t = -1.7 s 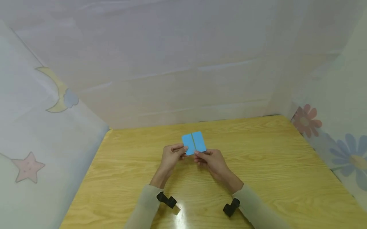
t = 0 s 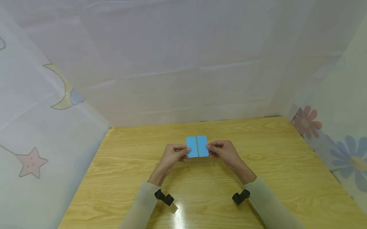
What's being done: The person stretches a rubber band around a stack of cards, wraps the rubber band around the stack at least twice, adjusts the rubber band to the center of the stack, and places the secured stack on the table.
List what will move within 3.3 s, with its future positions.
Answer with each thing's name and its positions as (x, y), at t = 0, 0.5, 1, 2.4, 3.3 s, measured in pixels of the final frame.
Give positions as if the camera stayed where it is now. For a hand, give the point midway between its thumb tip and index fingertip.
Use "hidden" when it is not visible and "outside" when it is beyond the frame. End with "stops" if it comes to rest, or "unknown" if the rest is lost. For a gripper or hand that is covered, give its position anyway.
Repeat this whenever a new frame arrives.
blue card stack with rubber band: (197, 146) (196, 148) (196, 150) (197, 153) (198, 156)
left hand: (193, 149) (192, 149) (192, 150) (192, 154) (193, 157)
right hand: (211, 148) (210, 150) (211, 150) (209, 153) (210, 156)

